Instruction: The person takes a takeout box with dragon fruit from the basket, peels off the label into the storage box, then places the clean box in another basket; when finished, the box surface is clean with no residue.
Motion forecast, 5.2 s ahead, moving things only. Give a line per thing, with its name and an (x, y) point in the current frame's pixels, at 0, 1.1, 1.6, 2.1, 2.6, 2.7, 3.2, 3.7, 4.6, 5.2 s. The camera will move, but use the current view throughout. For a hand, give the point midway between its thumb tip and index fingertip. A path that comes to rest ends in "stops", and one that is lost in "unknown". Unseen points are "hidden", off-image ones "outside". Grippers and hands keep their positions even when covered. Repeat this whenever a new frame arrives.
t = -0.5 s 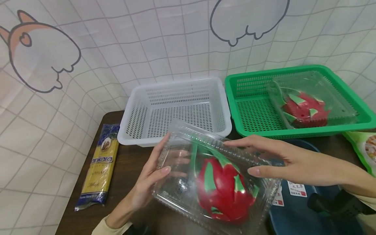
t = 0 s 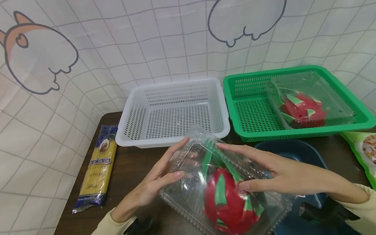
clear plastic takeout box with dragon fruit: (224, 187) (230, 190) (253, 147) (272, 113) (287, 86) (285, 85) (278, 90) (272, 93) (268, 98) (267, 101)
left hand: (184, 152) (188, 145) (184, 136) (229, 148) (245, 132) (244, 129) (240, 121) (241, 121) unknown
right hand: (229, 160) (233, 150) unknown

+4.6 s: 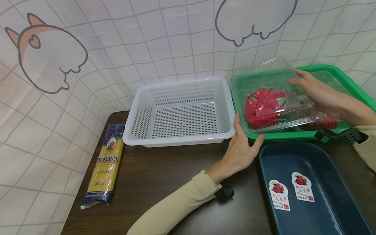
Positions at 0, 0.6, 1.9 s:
right hand: (289, 74) (289, 83) (288, 85)

